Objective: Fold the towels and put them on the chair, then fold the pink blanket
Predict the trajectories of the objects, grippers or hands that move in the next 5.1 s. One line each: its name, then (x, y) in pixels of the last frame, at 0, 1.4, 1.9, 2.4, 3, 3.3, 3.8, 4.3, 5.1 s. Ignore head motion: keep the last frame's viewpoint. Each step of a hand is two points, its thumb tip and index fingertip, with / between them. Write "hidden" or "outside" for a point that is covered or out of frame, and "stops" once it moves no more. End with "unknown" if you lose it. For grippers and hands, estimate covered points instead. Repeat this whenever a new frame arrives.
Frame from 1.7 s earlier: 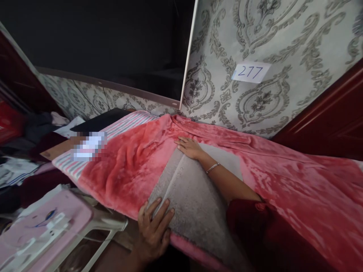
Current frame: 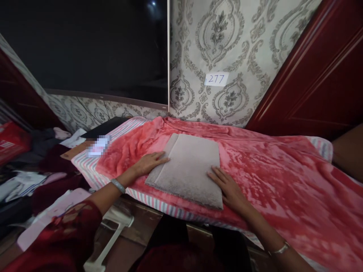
gray folded towel: (189, 168) (221, 164) (206, 178) (206, 169) stops
left hand: (158, 163)/(167, 161) (191, 125)/(191, 130) (185, 152)/(185, 152) (189, 147)/(186, 142) (206, 185)/(209, 171) (211, 199)/(216, 184) (209, 198)/(216, 184) (207, 197)/(216, 184) (223, 215)/(237, 203)

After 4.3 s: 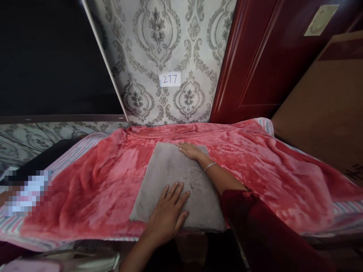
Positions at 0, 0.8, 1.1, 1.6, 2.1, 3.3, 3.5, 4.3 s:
left hand: (185, 212)/(191, 193) (204, 226)/(214, 206) (200, 226)/(214, 207) (205, 236)/(210, 212) (171, 216)/(170, 197) (138, 218)/(143, 206) (129, 219)/(136, 209) (189, 213)/(190, 192)
right hand: (179, 149)/(175, 145) (191, 163)/(187, 153) (193, 153)/(191, 146) (192, 154)/(190, 147) (151, 181)/(145, 173) (148, 200)/(143, 186) (142, 228)/(136, 205) (207, 218)/(198, 200)

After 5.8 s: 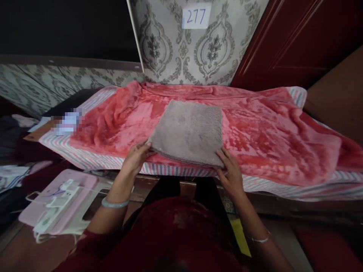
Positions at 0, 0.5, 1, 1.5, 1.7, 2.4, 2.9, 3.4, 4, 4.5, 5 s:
left hand: (154, 143)/(155, 140) (153, 143)/(152, 146) (163, 135)/(160, 135) (164, 159)/(160, 149) (164, 153)/(158, 145) (159, 160)/(161, 145) (160, 159)/(159, 145) (165, 157)/(177, 144) (163, 158)/(176, 144) (156, 161)/(162, 139) (156, 160)/(163, 140)
right hand: (216, 166)/(217, 151) (228, 164)/(224, 161) (223, 151)/(223, 141) (229, 168)/(233, 155) (227, 164)/(233, 152) (229, 166)/(229, 153) (228, 167)/(230, 153) (225, 167)/(217, 147) (228, 169)/(219, 149) (230, 170)/(229, 148) (230, 170)/(234, 147)

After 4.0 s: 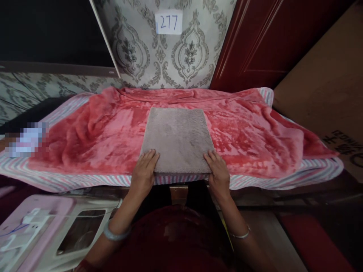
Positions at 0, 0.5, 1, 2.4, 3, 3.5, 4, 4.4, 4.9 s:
gray folded towel: (178, 139) (178, 139) (178, 139) (178, 139) (178, 139) (178, 139) (175, 139) (180, 140) (207, 161)
left hand: (148, 170)/(160, 154) (141, 174)/(144, 151) (141, 173)/(145, 151) (144, 173)/(155, 154) (144, 174)/(151, 156) (174, 171)/(185, 157) (175, 167)/(184, 156) (192, 165)/(196, 159) (179, 151)/(183, 145)
right hand: (215, 173)/(204, 154) (217, 174)/(213, 152) (217, 174)/(217, 151) (216, 174)/(205, 155) (217, 172)/(216, 155) (220, 171)/(214, 158) (218, 161)/(219, 151) (216, 163)/(204, 156) (237, 166)/(237, 156)

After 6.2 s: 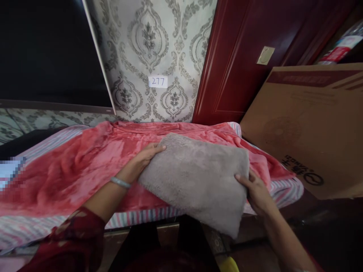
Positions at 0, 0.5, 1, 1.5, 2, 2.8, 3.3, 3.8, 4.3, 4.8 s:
gray folded towel: (199, 178) (171, 165) (170, 167) (175, 170) stops
left hand: (168, 149)/(168, 151) (146, 173)/(143, 167) (167, 186)/(166, 184) (176, 194)/(174, 194) (145, 196)/(141, 196) (154, 198)/(159, 187) (156, 192)/(160, 188) (158, 185)/(158, 187) (163, 192)/(163, 186) (135, 199)/(148, 180)
right hand: (234, 174)/(233, 165) (188, 126)/(185, 123) (184, 166)/(180, 162) (205, 191)/(203, 179) (208, 198)/(212, 184) (204, 202)/(199, 191) (196, 201)/(194, 189) (198, 196)/(193, 190) (197, 190)/(193, 188) (211, 203)/(203, 182)

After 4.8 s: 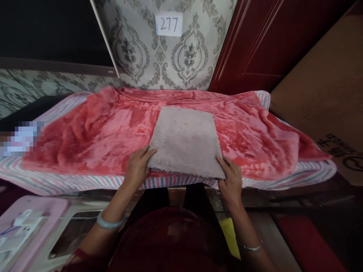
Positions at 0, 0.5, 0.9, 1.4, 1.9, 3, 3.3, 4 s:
left hand: (144, 166)/(156, 150) (144, 167)/(157, 153) (145, 166)/(151, 146) (142, 165)/(152, 149) (142, 166)/(152, 150) (151, 154)/(152, 145) (149, 146)/(149, 138) (183, 153)/(181, 138)
right hand: (221, 176)/(216, 156) (222, 179)/(214, 158) (221, 173)/(223, 155) (220, 178)/(213, 158) (218, 178)/(211, 159) (218, 180)/(210, 164) (230, 173)/(227, 161) (187, 153)/(185, 141)

